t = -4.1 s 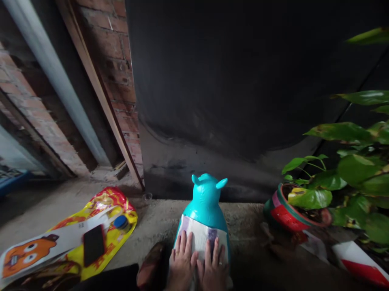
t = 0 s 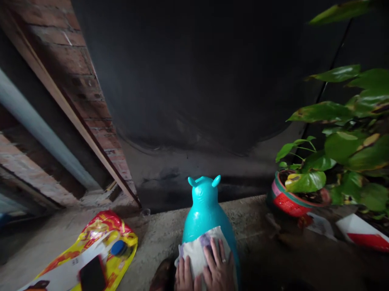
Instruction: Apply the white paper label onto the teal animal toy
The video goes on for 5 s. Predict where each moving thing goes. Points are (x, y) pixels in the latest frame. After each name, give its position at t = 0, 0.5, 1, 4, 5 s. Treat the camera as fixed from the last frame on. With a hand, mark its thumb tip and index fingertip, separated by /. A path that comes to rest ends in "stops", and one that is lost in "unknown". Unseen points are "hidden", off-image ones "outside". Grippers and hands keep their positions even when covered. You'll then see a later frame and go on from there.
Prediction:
white cloth with purple stripes: (201, 255) (203, 232) (213, 261) (208, 235) (204, 258)
right hand: (207, 265)/(204, 247) (209, 233)/(209, 219) (214, 280)/(225, 268) (212, 237)/(218, 223) (228, 244)/(227, 232)

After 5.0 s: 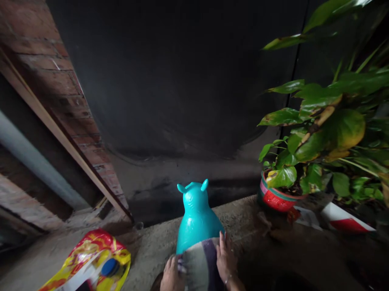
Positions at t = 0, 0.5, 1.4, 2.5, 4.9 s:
white cloth with purple stripes: (199, 264) (203, 265) (200, 259) (200, 239) (195, 232)
left hand: (175, 270)/(179, 256) (182, 266)/(189, 255) (179, 287)/(185, 274) (191, 260)/(193, 242) (191, 236)/(186, 228)
right hand: (221, 246)/(220, 235) (219, 242)/(217, 248) (227, 272)/(227, 277) (205, 248)/(206, 233) unknown

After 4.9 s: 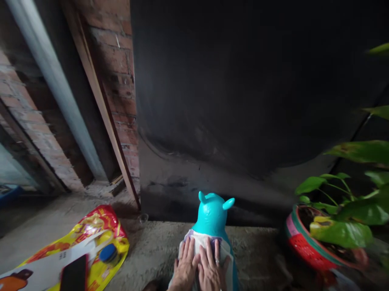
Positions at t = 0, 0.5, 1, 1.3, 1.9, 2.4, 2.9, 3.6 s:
white cloth with purple stripes: (201, 251) (200, 290) (200, 256) (203, 250) (202, 288) (203, 255) (206, 287) (207, 256)
left hand: (197, 255)/(191, 241) outside/(193, 280) (195, 255)/(190, 241) (194, 254)/(189, 241) outside/(185, 281) (197, 260)/(192, 245) outside/(195, 282) (205, 264)/(201, 245)

